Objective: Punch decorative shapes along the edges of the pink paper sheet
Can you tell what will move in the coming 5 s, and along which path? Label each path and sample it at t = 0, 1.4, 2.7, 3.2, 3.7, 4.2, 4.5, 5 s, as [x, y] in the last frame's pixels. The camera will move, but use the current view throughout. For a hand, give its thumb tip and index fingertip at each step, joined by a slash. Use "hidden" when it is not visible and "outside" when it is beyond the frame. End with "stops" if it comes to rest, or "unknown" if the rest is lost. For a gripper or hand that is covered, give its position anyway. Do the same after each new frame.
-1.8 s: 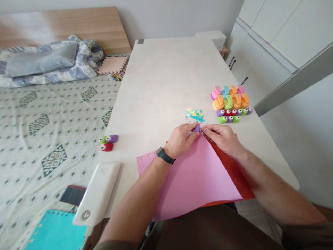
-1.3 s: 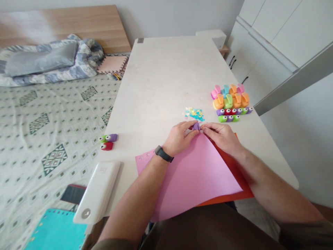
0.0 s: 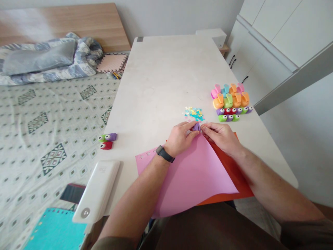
right hand: [203, 128]/[198, 128] [203, 131]/[203, 132] [203, 133]/[204, 136] [204, 134]/[205, 136] [204, 133]/[205, 136] [203, 133]/[205, 136] [203, 134]/[205, 136] [203, 132]/[202, 134]

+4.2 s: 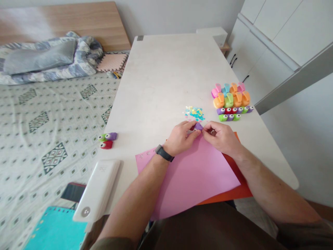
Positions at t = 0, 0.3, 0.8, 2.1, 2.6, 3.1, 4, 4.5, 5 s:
left hand: [199, 131]/[201, 125] [199, 132]/[201, 126] [200, 133]/[201, 124] [197, 128]/[197, 119] [201, 129]/[202, 121] [203, 130]/[208, 123] [202, 128]/[201, 124] stops
right hand: [204, 133]/[205, 136] [204, 134]/[205, 136] [203, 132]/[203, 133] [207, 130]/[205, 127] [205, 132]/[204, 121] stops

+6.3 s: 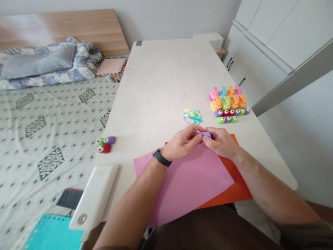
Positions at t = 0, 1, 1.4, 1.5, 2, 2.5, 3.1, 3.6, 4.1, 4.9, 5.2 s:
small purple craft punch: [206, 135] [201, 130] [200, 131] [200, 131] [200, 131] [199, 132] [200, 132] [201, 133] [201, 134] [200, 132] [199, 131]
right hand: [203, 138]/[210, 142] [203, 137]/[202, 126] [204, 131]/[204, 129] [205, 131]/[204, 129] [205, 132]/[204, 130] [204, 132]/[203, 130] [204, 134]/[204, 130] [204, 137]/[205, 131] [205, 139]/[210, 133] [205, 137]/[210, 133] [204, 133]/[203, 128]

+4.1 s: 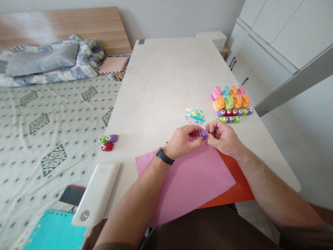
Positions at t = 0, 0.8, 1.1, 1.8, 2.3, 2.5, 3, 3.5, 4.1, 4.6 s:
left hand: [200, 139]/[204, 134] [203, 136]/[204, 133] [203, 135]/[203, 130] [204, 133]/[204, 133] [203, 135]/[202, 129] [202, 135]/[202, 128] [205, 135]/[205, 130] [206, 134]/[205, 136] [206, 136]/[205, 128] [204, 135]/[208, 126]
right hand: [208, 139]/[212, 133] [207, 137]/[213, 133] [206, 133]/[205, 128] [206, 132]/[204, 129] [206, 131]/[204, 128] [206, 131]/[205, 131] [207, 128]/[208, 137] [206, 131]/[208, 138] [208, 128]/[210, 136] [206, 131]/[202, 135]

